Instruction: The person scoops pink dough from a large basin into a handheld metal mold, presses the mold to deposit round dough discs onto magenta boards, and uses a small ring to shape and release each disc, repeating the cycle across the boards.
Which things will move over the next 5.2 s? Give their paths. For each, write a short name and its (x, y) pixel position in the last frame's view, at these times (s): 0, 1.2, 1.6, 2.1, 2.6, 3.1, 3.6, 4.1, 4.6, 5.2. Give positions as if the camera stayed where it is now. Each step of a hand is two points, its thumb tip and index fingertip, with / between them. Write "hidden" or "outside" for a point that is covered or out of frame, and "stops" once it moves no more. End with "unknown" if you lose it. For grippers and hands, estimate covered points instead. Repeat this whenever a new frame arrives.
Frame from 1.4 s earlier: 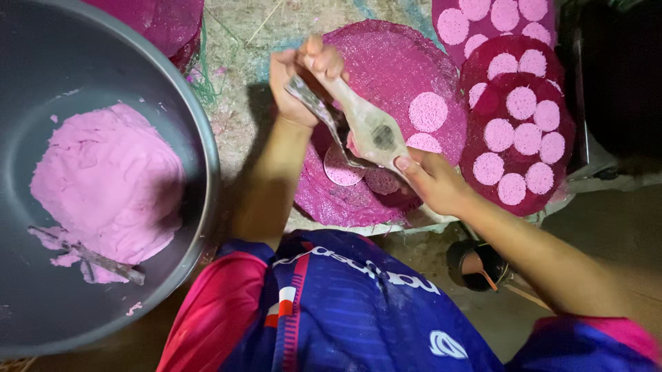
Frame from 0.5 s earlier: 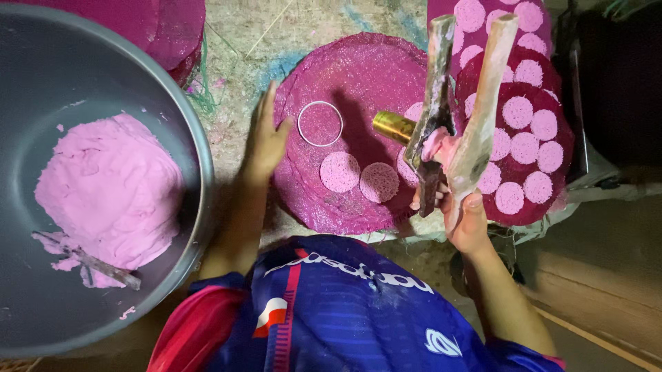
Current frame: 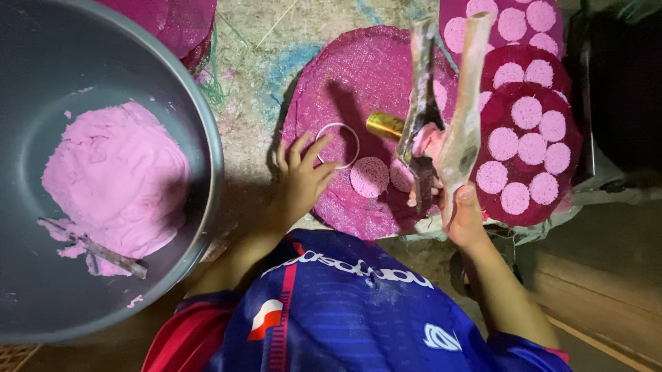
hinged dough press with brass nozzle: (434, 143) (349, 125) (335, 131) (339, 128) (409, 140) (576, 225) outside outside outside outside
small white ring: (337, 146) (334, 153) (334, 153) (334, 153) (334, 153) (339, 125) (330, 104) stops
dough-covered metal knife: (97, 250) (97, 250) (97, 250) (97, 250) (97, 250) (97, 250) (97, 250) (97, 250) (93, 239) (89, 226)
left hand: (337, 176)/(337, 163) (269, 62)/(282, 77) (254, 66)/(269, 80) (257, 62)/(274, 77) (333, 157)/(335, 114) (373, 179)/(357, 109) outside outside outside outside
right hand: (470, 192)/(428, 175) (381, 142)/(396, 158) (364, 148)/(372, 169) (369, 144)/(375, 157) (446, 199)/(419, 183) (590, 285)/(534, 247) outside outside outside outside

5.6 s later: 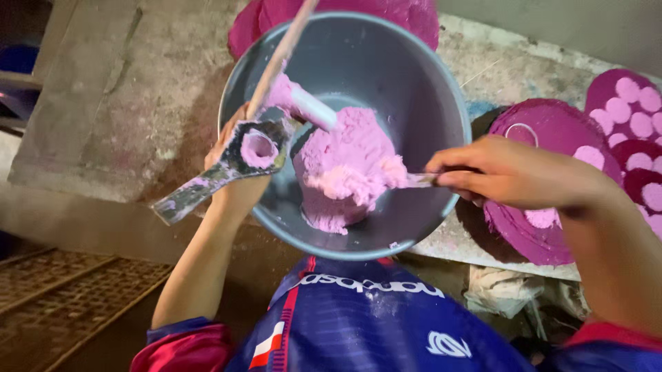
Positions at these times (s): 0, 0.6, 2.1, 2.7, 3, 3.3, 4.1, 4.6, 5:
hinged dough press with brass nozzle: (259, 134) (294, 111) (322, 168) (290, 124) (274, 87) (307, 96) (210, 66) (585, 248) outside
dough-covered metal knife: (409, 180) (368, 171) (361, 189) (365, 158) (339, 128) (343, 138) (332, 191) (334, 204) (337, 216)
left hand: (277, 143)/(258, 108) (311, 131)/(307, 112) (333, 196)/(335, 158) (296, 141)/(288, 107) (296, 122)/(287, 105) (317, 109)/(308, 86) (253, 96)/(243, 84) (572, 271)/(563, 241) outside/(646, 282)
right hand: (437, 181)/(420, 178) (412, 227)/(400, 191) (426, 235)/(397, 203) (449, 201)/(423, 168) (396, 177)/(392, 140) (405, 180)/(395, 149) (416, 224)/(388, 189) outside outside

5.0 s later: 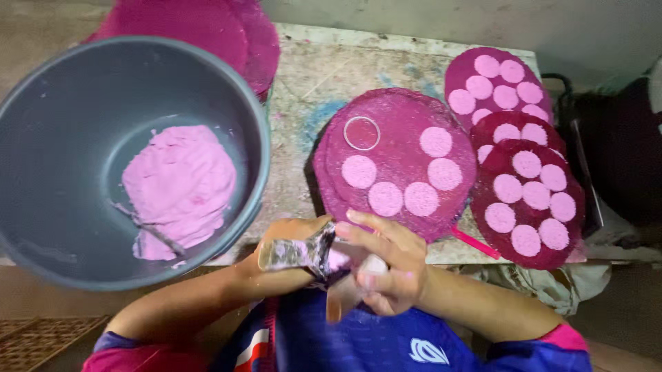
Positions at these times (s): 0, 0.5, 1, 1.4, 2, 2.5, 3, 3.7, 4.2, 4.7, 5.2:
hinged dough press with brass nozzle: (336, 258) (428, 195) (466, 199) (438, 184) (377, 151) (362, 144) (357, 132) (370, 134) (430, 134) (484, 172) (503, 200)
small white ring: (362, 133) (362, 133) (362, 133) (345, 179) (346, 168) (347, 155) (347, 155) (347, 155) (355, 158) (366, 154) (403, 172)
round magenta mesh board: (395, 165) (395, 165) (380, 174) (382, 171) (390, 170) stops
left hand: (342, 260)/(333, 237) (367, 152)/(366, 118) (321, 188)/(312, 150) (333, 200)/(345, 178) (319, 95)/(330, 90) (302, 95)/(313, 98) (303, 76)/(309, 81) (316, 80)/(324, 84) (352, 194)/(341, 137) (365, 184)/(354, 131) (406, 181)/(401, 142)
right hand: (353, 289)/(352, 272) (436, 270)/(421, 227) (437, 261)/(437, 221) (418, 242)/(420, 206) (423, 167)/(404, 200) (392, 153)/(397, 197) (381, 151)/(383, 176) (395, 153)/(399, 178) (453, 170)/(424, 174) (497, 216)/(459, 197) (513, 248)/(478, 229)

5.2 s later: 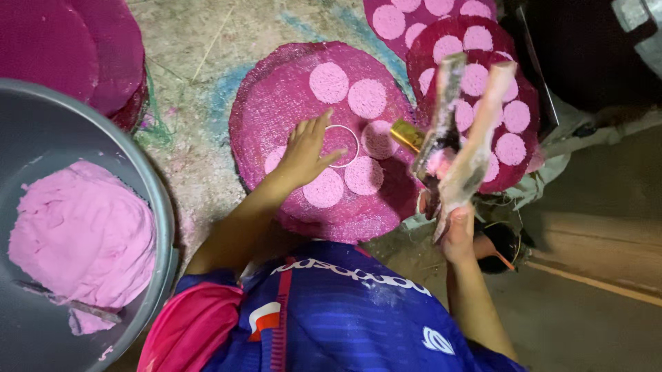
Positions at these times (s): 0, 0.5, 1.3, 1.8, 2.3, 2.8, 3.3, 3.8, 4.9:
hinged dough press with brass nozzle: (447, 157) (360, 130) (339, 114) (346, 109) (337, 111) (459, 128) (352, 220) (339, 328) outside
small white ring: (337, 146) (339, 146) (339, 146) (339, 146) (339, 146) (345, 144) (293, 99) stops
dough-covered metal knife: (70, 303) (70, 303) (70, 303) (70, 303) (70, 303) (70, 303) (70, 303) (70, 303) (83, 250)
left hand: (345, 152)/(328, 107) (257, 60)/(286, 79) (242, 50)/(266, 70) (253, 54)/(274, 71) (251, 63)/(274, 62) (348, 171)/(334, 110) (372, 243)/(389, 189) (303, 327)/(309, 311) outside
right hand: (463, 214)/(428, 190) (400, 141)/(409, 178) (366, 130)/(374, 131) (379, 122)/(391, 132) (371, 131)/(378, 138) (480, 169)/(439, 159) (411, 241)/(417, 215) (380, 358)/(375, 315) (123, 257)/(130, 253)

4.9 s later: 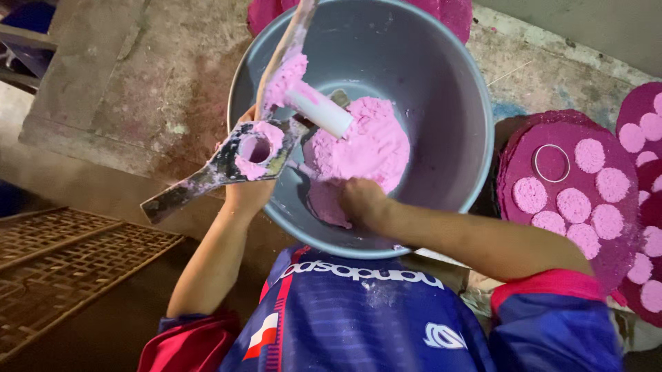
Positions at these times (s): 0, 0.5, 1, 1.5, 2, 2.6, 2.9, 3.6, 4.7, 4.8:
hinged dough press with brass nozzle: (259, 134) (256, 135) (255, 142) (268, 136) (324, 163) (312, 186) (292, 168) (314, 172) (275, 134) (282, 136)
dough-covered metal knife: (319, 177) (335, 188) (356, 201) (383, 219) (363, 195) (352, 213) (374, 203) (352, 203) (324, 119) (304, 124)
left hand: (289, 142)/(267, 108) (286, 140)/(264, 104) (284, 143)/(260, 110) (290, 139)/(264, 101) (350, 196)/(349, 148) (335, 184)/(345, 170) (313, 167)/(330, 148) (332, 184)/(335, 157) (298, 132)/(289, 112) (300, 130)/(285, 90)
right hand: (348, 201)/(350, 200) (336, 128)/(337, 126) (350, 177)/(352, 180) (423, 231)/(407, 218) (381, 203)/(382, 191) (378, 230)/(377, 215) (442, 235)/(422, 206) (366, 221)/(371, 211) (388, 173)/(378, 136) (355, 184)/(338, 142)

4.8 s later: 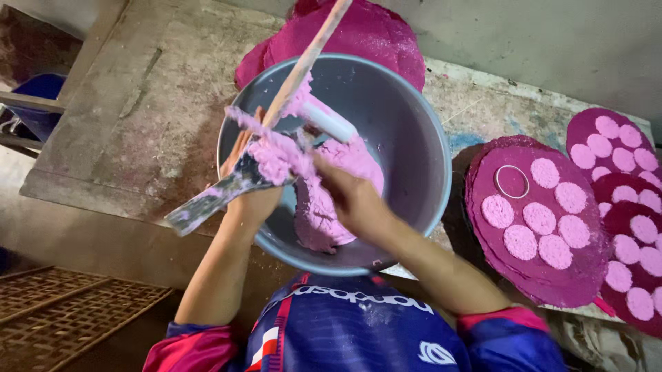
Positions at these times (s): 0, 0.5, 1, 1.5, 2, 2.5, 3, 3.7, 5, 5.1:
hinged dough press with brass nozzle: (264, 157) (268, 139) (277, 139) (463, 258) (590, 261) (615, 253) (645, 245) (582, 233) (565, 205) (571, 201)
small white ring: (512, 182) (512, 182) (512, 182) (512, 182) (512, 182) (512, 182) (514, 217) hidden (541, 210) (541, 210)
dough-covered metal knife: (281, 145) (303, 163) (325, 244) stops
round magenta mesh board: (538, 218) (538, 218) (538, 218) (538, 218) (538, 218) (519, 223) (536, 217) (544, 210) stops
left hand: (279, 152)/(265, 119) (288, 146)/(246, 100) (289, 179)/(285, 150) (449, 270)/(438, 251) (569, 277)/(567, 253) (490, 172)/(490, 158) (501, 234)/(506, 191) (552, 188)/(542, 171) (511, 150)/(525, 152) (520, 145)/(532, 149)
right hand: (328, 192)/(310, 156) (330, 189)/(322, 161) (346, 197)/(336, 172) (548, 302)/(550, 280) outside/(596, 252) (613, 310)/(598, 280) (640, 300)/(604, 264) (639, 280)/(570, 264) (607, 223)/(591, 257) (611, 222)/(592, 247)

